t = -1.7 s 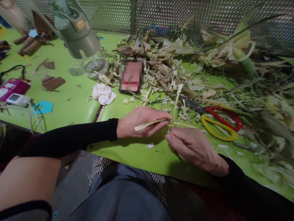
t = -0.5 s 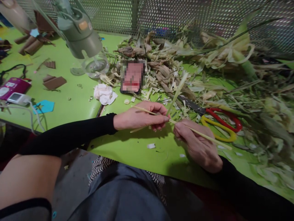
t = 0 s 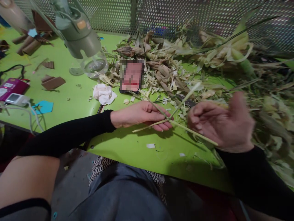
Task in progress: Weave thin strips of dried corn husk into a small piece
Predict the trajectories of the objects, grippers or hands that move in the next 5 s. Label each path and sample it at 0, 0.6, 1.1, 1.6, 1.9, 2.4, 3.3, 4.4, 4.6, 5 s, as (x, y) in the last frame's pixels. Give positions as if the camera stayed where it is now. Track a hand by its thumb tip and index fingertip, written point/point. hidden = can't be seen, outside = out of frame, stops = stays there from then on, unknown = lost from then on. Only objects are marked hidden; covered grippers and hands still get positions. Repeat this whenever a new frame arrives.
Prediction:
woven corn husk strips: (169, 120) (168, 127) (167, 105) (169, 114) (172, 114) (166, 115) (165, 118) (168, 127) (167, 129) (172, 130)
left hand: (168, 118)/(171, 119) (169, 130)/(168, 129) (166, 108)/(169, 105) (176, 115)/(171, 111) (171, 116)/(171, 113) (165, 115)/(166, 113) (165, 122)/(162, 123) (175, 129)/(169, 131) (174, 127)/(169, 130) (169, 135)/(176, 137)
right hand: (225, 94)/(191, 114) (173, 116)/(181, 134) (175, 122)/(169, 123) (169, 124)/(161, 125) (174, 111)/(174, 115) (168, 121)/(166, 123) (169, 119)/(163, 119) (171, 125)/(172, 130) (173, 126)/(173, 130) (176, 128)/(178, 134)

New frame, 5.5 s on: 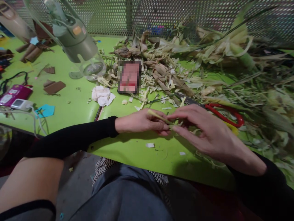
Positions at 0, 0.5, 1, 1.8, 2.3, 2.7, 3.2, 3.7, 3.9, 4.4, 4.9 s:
woven corn husk strips: (170, 125) (169, 124) (171, 119) (171, 117) (166, 114) (171, 122) (169, 125) (169, 104) (170, 108) (176, 112) (178, 112)
left hand: (170, 129)/(172, 129) (173, 128)/(174, 129) (175, 125)/(175, 126) (180, 118)/(173, 117) (170, 122)/(165, 115) (177, 128)/(168, 130) (176, 133)/(169, 138) (175, 98)/(170, 107) (175, 104)/(173, 106) (176, 113)/(175, 112) (183, 117)/(175, 109)
right hand: (173, 124)/(168, 123) (172, 120)/(168, 121) (172, 117)/(169, 116) (171, 121)/(168, 114) (173, 116)/(176, 122) (172, 114)/(172, 120) (166, 119)/(166, 122) (174, 121)/(172, 119) (165, 117)/(167, 121) (166, 126)/(180, 140) (177, 110)/(185, 128)

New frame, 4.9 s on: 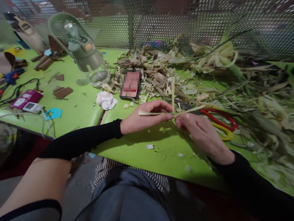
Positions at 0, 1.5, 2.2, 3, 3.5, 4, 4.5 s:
woven corn husk strips: (174, 115) (170, 122) (172, 121) (174, 114) (167, 120) (165, 120) (167, 126)
left hand: (178, 119)/(171, 112) (172, 121)/(172, 124) (175, 118)/(163, 121) (170, 117)/(169, 116) (173, 126)/(167, 119) (168, 122)/(164, 121) (172, 127)/(168, 133)
right hand: (173, 113)/(181, 130) (181, 107)/(177, 112) (163, 121)/(169, 120) (175, 110)/(175, 119) (165, 114)/(171, 118) (171, 111)/(168, 116) (178, 106)/(176, 124)

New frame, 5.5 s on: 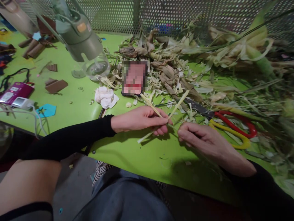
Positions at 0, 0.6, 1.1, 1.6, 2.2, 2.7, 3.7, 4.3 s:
woven corn husk strips: (168, 121) (170, 132) (176, 140) (170, 109) (171, 118) (175, 121) (171, 128) (169, 125)
left hand: (171, 122)/(170, 125) (175, 134)/(174, 138) (178, 143)/(174, 148) (174, 105)/(176, 110) (179, 114)/(179, 115) (180, 119)/(179, 121) (171, 133)/(172, 130) (175, 132)/(170, 134)
right hand: (175, 131)/(183, 142) (170, 125)/(167, 121) (170, 127)/(177, 132) (216, 116)/(220, 97) (175, 133)/(162, 135) (178, 127)/(177, 128) (173, 125)/(175, 126) (174, 128)/(165, 127)

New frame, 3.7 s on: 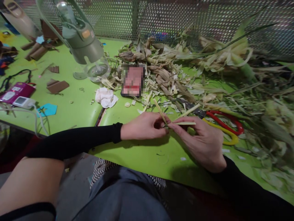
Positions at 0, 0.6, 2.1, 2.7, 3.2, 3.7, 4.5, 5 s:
woven corn husk strips: (167, 125) (165, 123) (168, 122) (172, 124) (170, 125) (167, 129) (164, 128) (164, 132)
left hand: (167, 130)/(168, 128) (170, 129)/(166, 131) (172, 119)/(168, 134) (173, 123)/(168, 136) (170, 124)/(167, 132) (168, 128)/(165, 135) (178, 127)/(164, 137) (181, 134)/(161, 144)
right hand: (169, 123)/(170, 124) (170, 125)/(162, 124) (170, 122)/(172, 108) (172, 116)/(181, 120) (176, 118)/(173, 114) (170, 131)/(160, 128) (168, 135)/(156, 136) (163, 139)/(157, 137)

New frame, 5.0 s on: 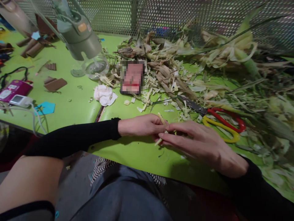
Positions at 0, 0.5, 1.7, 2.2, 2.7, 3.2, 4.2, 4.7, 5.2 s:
woven corn husk strips: (164, 130) (165, 132) (169, 134) (170, 134) (171, 133) (170, 131) stops
left hand: (182, 132)/(161, 142) (180, 132)/(172, 147) (168, 139)/(174, 138) (171, 133)/(176, 136) (172, 137)/(174, 135) (172, 135)/(176, 135) (167, 132)/(174, 132) (169, 132)/(177, 131) (171, 132)/(175, 132)
right hand: (163, 137)/(157, 135) (170, 137)/(160, 137) (175, 130)/(175, 136) (175, 130)/(174, 134) (174, 131)/(172, 135) (177, 128)/(171, 130) (173, 129)/(171, 132) (175, 127)/(173, 129) (174, 128)/(174, 134)

